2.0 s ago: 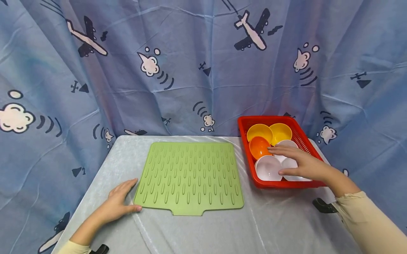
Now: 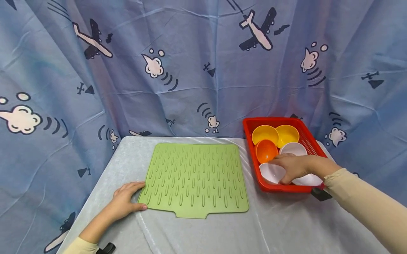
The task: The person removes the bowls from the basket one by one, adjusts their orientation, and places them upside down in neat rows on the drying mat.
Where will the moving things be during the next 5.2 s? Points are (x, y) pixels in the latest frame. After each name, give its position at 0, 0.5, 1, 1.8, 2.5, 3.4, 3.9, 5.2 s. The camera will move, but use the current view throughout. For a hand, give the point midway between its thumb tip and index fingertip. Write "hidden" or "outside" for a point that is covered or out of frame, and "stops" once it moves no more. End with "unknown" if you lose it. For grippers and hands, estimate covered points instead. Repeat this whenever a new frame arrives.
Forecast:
white bowl: (273, 173) (274, 165) (270, 157) (232, 173) (216, 184) (217, 183) (219, 180) (209, 176)
left hand: (154, 193) (154, 194) (154, 194) (154, 194) (166, 177) (210, 179) (215, 183) (208, 181)
right hand: (281, 175) (281, 165) (275, 156) (239, 172) (224, 183) (224, 182) (226, 180) (228, 174)

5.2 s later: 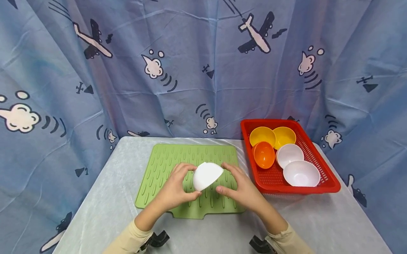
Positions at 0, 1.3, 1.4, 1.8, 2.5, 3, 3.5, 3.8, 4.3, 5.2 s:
white bowl: (207, 176) (208, 180) (207, 179) (204, 177) (181, 163) (170, 151) (165, 151) (163, 154) stops
left hand: (206, 181) (204, 179) (204, 179) (201, 176) (179, 163) (169, 152) (166, 153) (164, 155) (164, 155) (170, 149)
right hand: (226, 174) (222, 179) (222, 178) (218, 177) (196, 164) (184, 152) (179, 151) (177, 153) stops

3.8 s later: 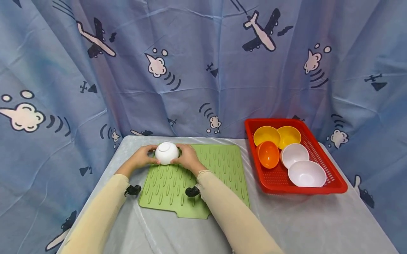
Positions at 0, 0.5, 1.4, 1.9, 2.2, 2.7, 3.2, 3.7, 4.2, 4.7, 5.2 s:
orange bowl: (268, 155) (268, 155) (268, 155) (268, 155) (268, 155) (268, 155) (268, 155) (269, 153) (267, 151) (268, 144) (274, 133)
left hand: (168, 154) (168, 154) (174, 149) stops
right hand: (180, 152) (180, 154) (181, 154) (199, 139) (226, 129) (259, 133) (273, 146) (274, 151) (272, 152) (273, 144) (278, 133)

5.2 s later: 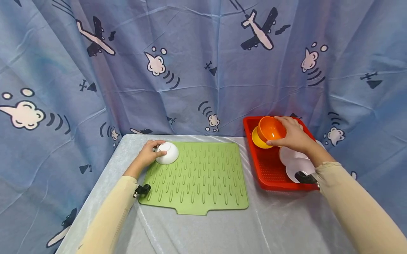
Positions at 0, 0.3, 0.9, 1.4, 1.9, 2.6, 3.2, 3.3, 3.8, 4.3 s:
orange bowl: (272, 131) (269, 131) (242, 156) (220, 173) (216, 176) (213, 176) (211, 174) stops
left hand: (173, 147) (173, 147) (172, 147) (169, 148) (200, 167) (210, 176) (211, 178) (212, 179) (209, 173) (207, 174)
right hand: (276, 130) (274, 130) (246, 154) (224, 172) (221, 175) (220, 175) (225, 171) (226, 171) stops

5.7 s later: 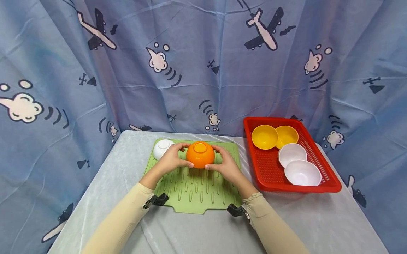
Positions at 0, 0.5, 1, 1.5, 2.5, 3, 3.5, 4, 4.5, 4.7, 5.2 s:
left hand: (200, 154) (200, 150) (200, 151) (199, 152) (208, 145) stops
right hand: (215, 155) (213, 151) (213, 151) (212, 151) (212, 152) (237, 157) (296, 166) (311, 174) (311, 175) (308, 175) (302, 173)

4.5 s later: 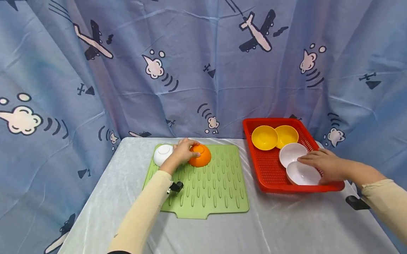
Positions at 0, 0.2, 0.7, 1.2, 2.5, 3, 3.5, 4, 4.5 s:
white bowl: (303, 174) (300, 173) (296, 172) (293, 168) (230, 169) (218, 178) (222, 176) (220, 176) (216, 174)
left hand: (207, 149) (207, 149) (207, 149) (207, 149) (207, 148) (205, 146) (208, 166) (216, 180) (213, 176)
right hand: (312, 174) (310, 174) (303, 173) (299, 167) (237, 169) (226, 178) (229, 176) stops

